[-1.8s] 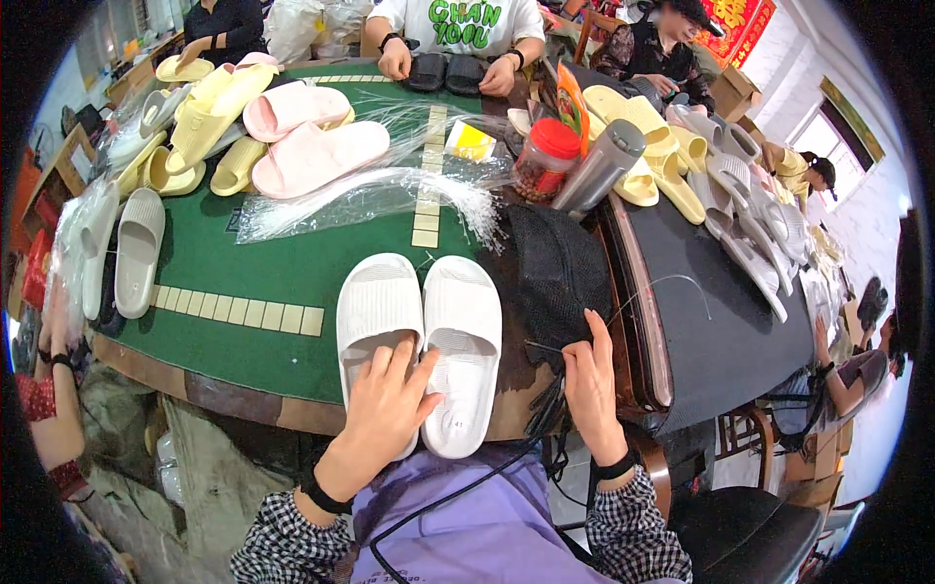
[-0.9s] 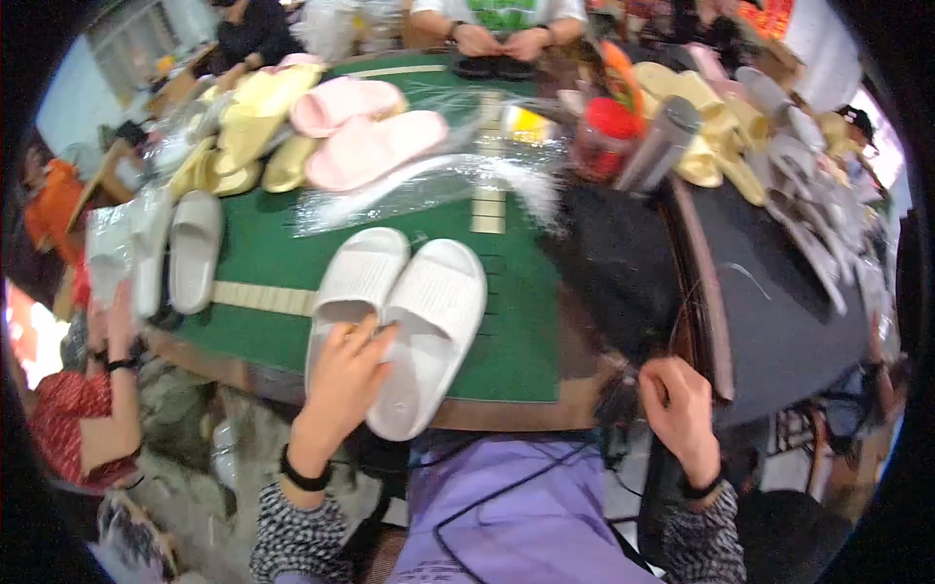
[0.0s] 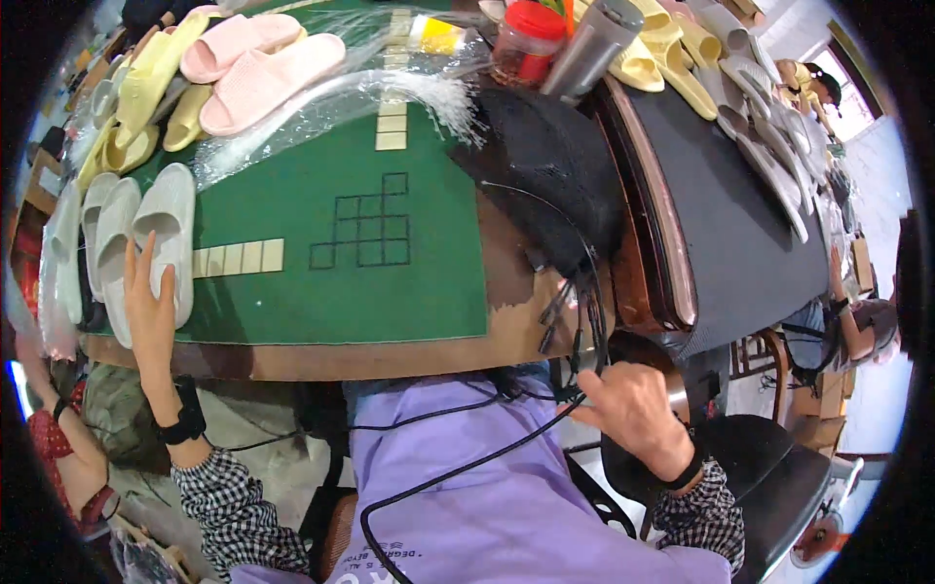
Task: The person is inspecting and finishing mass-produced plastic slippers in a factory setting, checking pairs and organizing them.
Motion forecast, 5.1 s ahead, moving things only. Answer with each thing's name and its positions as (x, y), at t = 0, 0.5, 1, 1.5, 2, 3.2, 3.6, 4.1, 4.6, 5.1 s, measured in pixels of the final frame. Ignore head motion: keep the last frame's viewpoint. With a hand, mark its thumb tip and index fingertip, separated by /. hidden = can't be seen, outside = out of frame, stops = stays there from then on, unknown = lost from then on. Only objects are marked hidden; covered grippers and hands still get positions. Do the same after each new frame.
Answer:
light gray ribbed slipper (left foot): (767, 178) (767, 178) (767, 178) (767, 178) (767, 178) (771, 223) (848, 237) (777, 191) (329, 268) (322, 298)
light gray ribbed slipper (right foot): hidden hidden hidden hidden hidden (791, 169) (782, 137) (710, 202) (446, 240) (425, 239)
thin clear plastic tie: (573, 234) (585, 230) (573, 233) (576, 290) (560, 237) hidden hidden hidden hidden (454, 213)
left hand: (162, 269)/(150, 234) (197, 264)/(199, 221) (277, 295)/(284, 253) (424, 435)/(429, 415) (399, 436)/(397, 428) (370, 408)/(380, 377) (372, 410)/(382, 377) (376, 402)/(382, 367) (245, 313)/(214, 266) (282, 320)/(259, 255)
right hand: (568, 412)/(597, 394) (617, 397)/(618, 393) (589, 416)/(576, 376) (570, 424)/(587, 411) (545, 399)/(565, 391) (795, 246)/(787, 242) (872, 271)/(869, 274) (859, 254)/(849, 222) (350, 334)/(323, 276) (477, 223)/(465, 174)

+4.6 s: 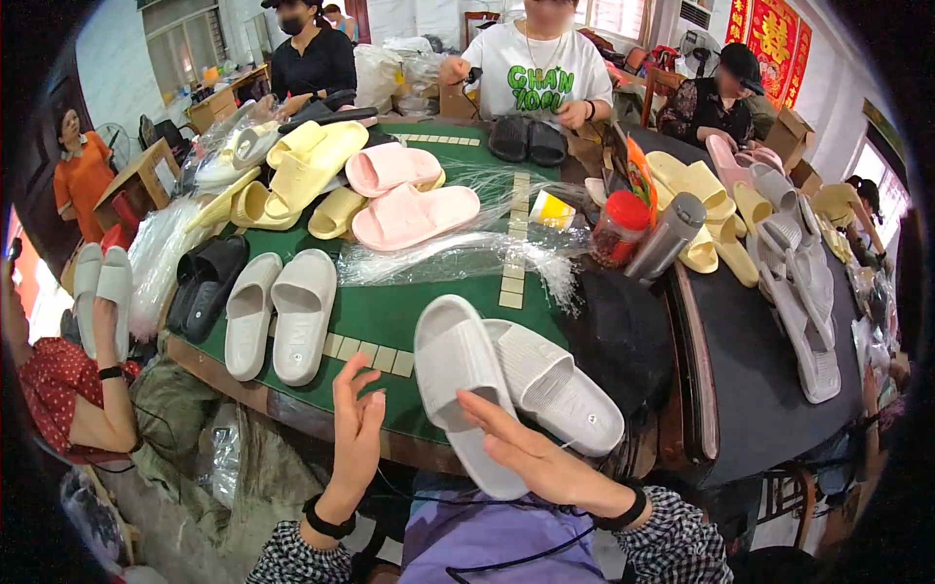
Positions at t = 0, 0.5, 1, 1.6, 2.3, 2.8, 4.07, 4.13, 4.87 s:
light gray ribbed slipper (left foot): (465, 387) (432, 406) (401, 403) (451, 394) (453, 394) (462, 373) (458, 390) (458, 391) (457, 371)
light gray ribbed slipper (right foot): (552, 385) (532, 382) (524, 392) (535, 395) (583, 393) (583, 393) (548, 388) (548, 389) (570, 403)
thin clear plastic tie: hidden (556, 367) hidden hidden (828, 391) (507, 437) hidden hidden (565, 316)
left hand: (379, 398)/(361, 355) (396, 412)/(398, 360) (361, 402)/(365, 357) (419, 397)/(425, 358) (422, 403)/(426, 365) (492, 438)/(507, 422) (441, 460)/(434, 459) (441, 471)/(435, 469) (480, 411)/(474, 403)
right hand: (482, 433)/(463, 392) (570, 375)/(569, 341) (558, 379)/(549, 336) (585, 365)/(581, 356) (795, 357)/(785, 290) (540, 451)/(520, 439) (526, 435)/(542, 401) (526, 436)/(544, 406) (575, 315)/(570, 312)

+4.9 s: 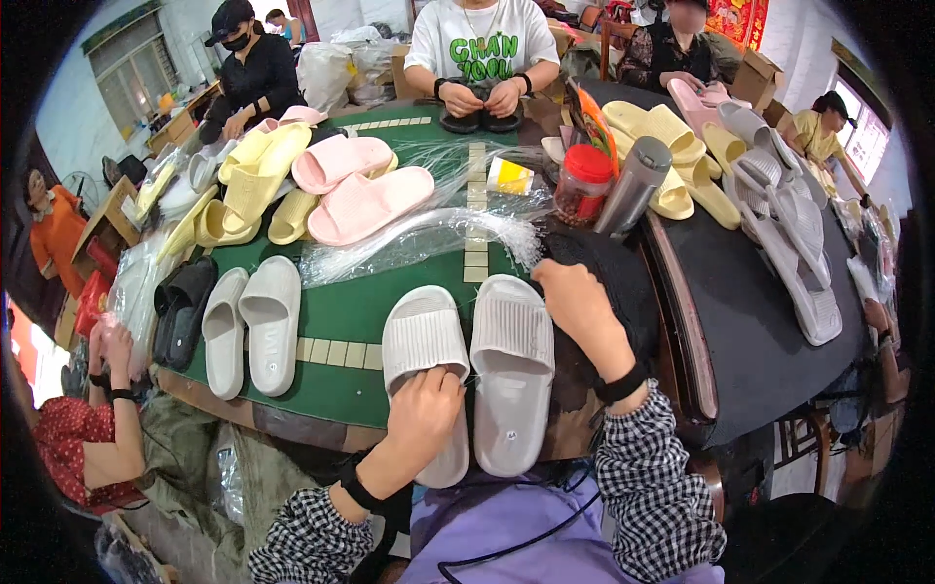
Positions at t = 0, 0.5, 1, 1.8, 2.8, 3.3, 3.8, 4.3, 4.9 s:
light gray ribbed slipper (left foot): (427, 358) (427, 361) (438, 352) (445, 356) (441, 388) (433, 384) stops
thin clear plastic tie: (535, 283) (516, 297) (497, 299) (466, 283) (461, 286) (467, 297) (464, 282) (460, 290) (468, 303)
left hand: (459, 395)/(451, 387) (472, 382)/(450, 364) (498, 372)/(454, 361) (508, 378)/(466, 364) (458, 304)/(460, 288) (460, 298)/(460, 294) (452, 285)/(456, 281) (447, 282)/(451, 281) (457, 290)/(458, 289)
right hand: (544, 282)/(540, 278) (528, 300)/(539, 296) (519, 297)/(511, 288) (482, 295)/(474, 295) (472, 295)/(468, 295) (480, 293)/(470, 290) (488, 292)/(477, 288) (485, 297)/(478, 289) (477, 301)/(478, 295)

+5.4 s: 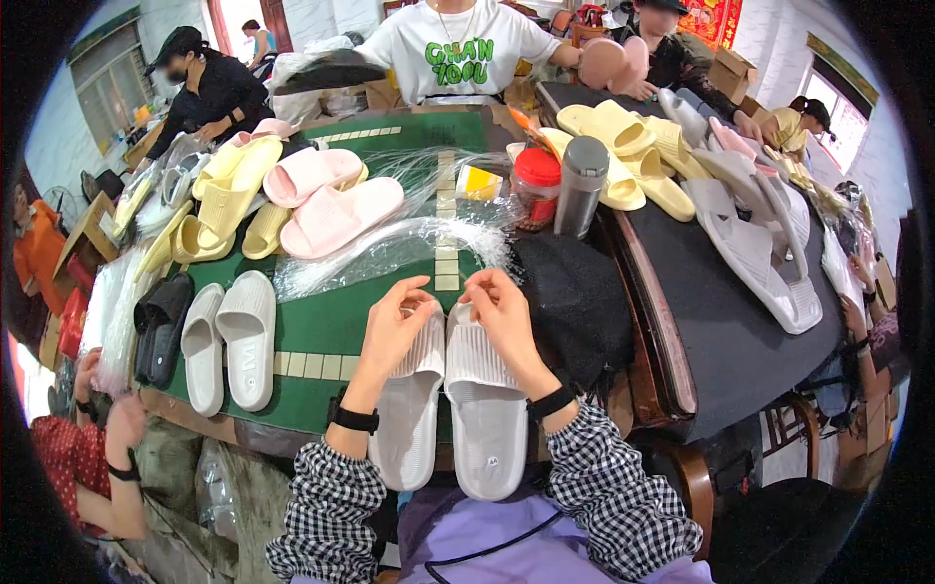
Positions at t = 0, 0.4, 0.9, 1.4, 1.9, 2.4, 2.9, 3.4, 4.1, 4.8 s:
light gray ribbed slipper (left foot): (409, 401) (409, 401) (409, 401) (409, 401) (409, 401) (398, 374) (245, 346) (170, 321) stops
light gray ribbed slipper (right foot): (486, 401) (486, 401) (486, 401) (486, 401) (486, 401) (489, 390) (317, 369) (218, 329) (216, 337) (216, 337)
yellow slipper (left foot): (614, 180) (614, 180) (615, 173) (648, 122) (771, 93) (824, 193) (781, 221) (637, 141) (431, 367) (469, 332)
yellow slipper (right foot): (611, 127) (611, 127) (611, 127) (608, 115) (724, 152) (736, 305) (693, 337) (593, 345) (397, 392) (423, 384)
left hand: (431, 304)/(431, 285) (439, 312)/(440, 301) (438, 316)/(440, 307) (430, 313)/(437, 307) (443, 432)/(444, 411) (480, 420)/(479, 384) (303, 380)/(296, 358) (195, 339)/(195, 326) (330, 353)/(329, 331) (426, 416)/(415, 356)
right hand: (465, 291)/(464, 290) (774, 172)/(782, 160) (624, 190)/(622, 153) (686, 153)/(688, 147) (784, 144)/(786, 137) (771, 272)/(775, 257) (737, 314)/(745, 297) (739, 292)/(743, 266) (524, 357)/(484, 324) (501, 362)/(482, 378)

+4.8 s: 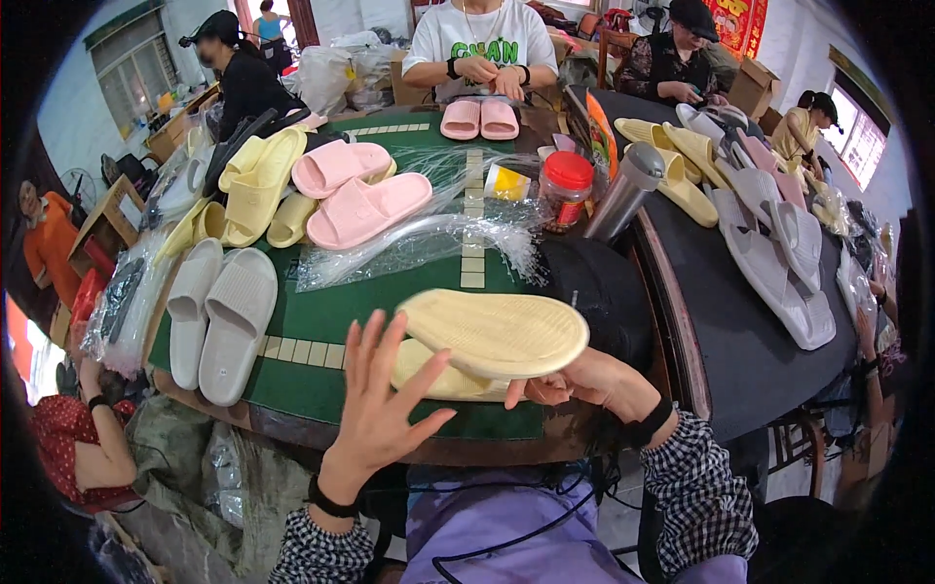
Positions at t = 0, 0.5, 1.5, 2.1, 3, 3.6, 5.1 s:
yellow slipper (left foot): (494, 330) (462, 257) (430, 347) (432, 365) (432, 365) (432, 365) (426, 349)
yellow slipper (right foot): (446, 378) (446, 378) (499, 375) (509, 377) (509, 377) (509, 377) (500, 362)
thin clear plastic tie: hidden hidden hidden hidden (522, 241) (551, 195) hidden
left hand: (446, 411)/(440, 351) (401, 278)/(406, 239) (391, 369)/(392, 326) (379, 347)/(382, 338) (418, 344)/(431, 333) (383, 340)/(389, 314) (464, 438)/(429, 353)
right hand: (522, 361)/(503, 376) (648, 296)/(615, 287) (501, 310)/(514, 309) (473, 334)/(454, 336) (522, 236)/(528, 243) (618, 161)/(568, 178) (492, 402)/(497, 364)

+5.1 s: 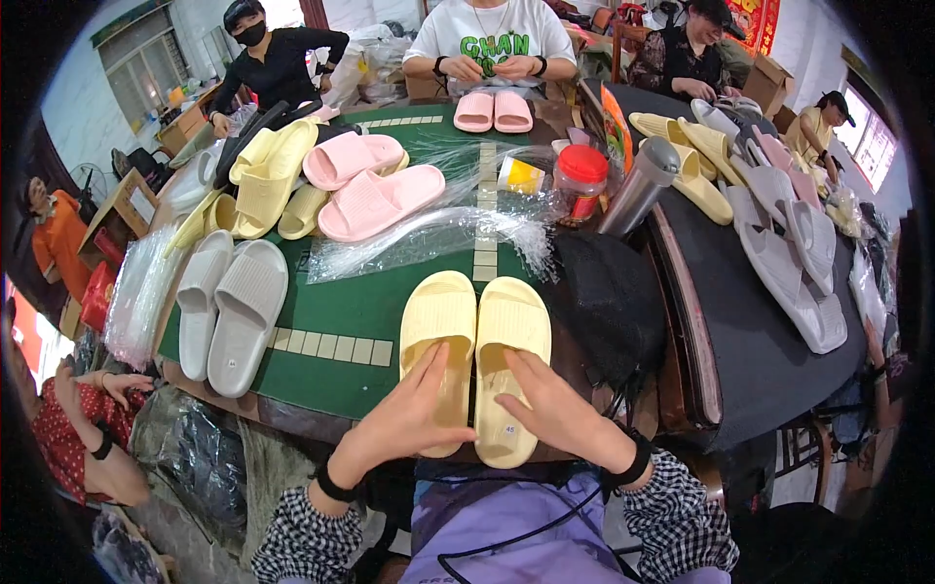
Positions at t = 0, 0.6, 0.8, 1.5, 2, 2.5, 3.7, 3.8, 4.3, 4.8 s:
yellow slipper (left foot): (437, 343) (437, 342) (436, 344) (446, 343) (445, 344) (445, 343) (448, 378) stops
thin clear plastic tie: hidden hidden hidden (494, 276) (472, 269) (471, 268) (482, 271) (482, 274) stops
left hand: (472, 433)/(440, 347) (484, 390)/(460, 343) (492, 382)/(458, 343) (497, 350)/(470, 362) (498, 350)/(472, 353) (496, 349)/(470, 359) (473, 279)/(478, 269) (472, 277)/(478, 270) (471, 277)/(474, 273) (475, 282)/(475, 278)
right hand: (502, 398)/(508, 360) (473, 361)/(499, 350) (475, 349)/(499, 352) (502, 269)/(506, 268) (473, 264)/(474, 254) (478, 267)/(473, 259) (492, 276)/(486, 263) (496, 278)/(493, 263) (495, 283)/(496, 277) (492, 288)/(494, 281)

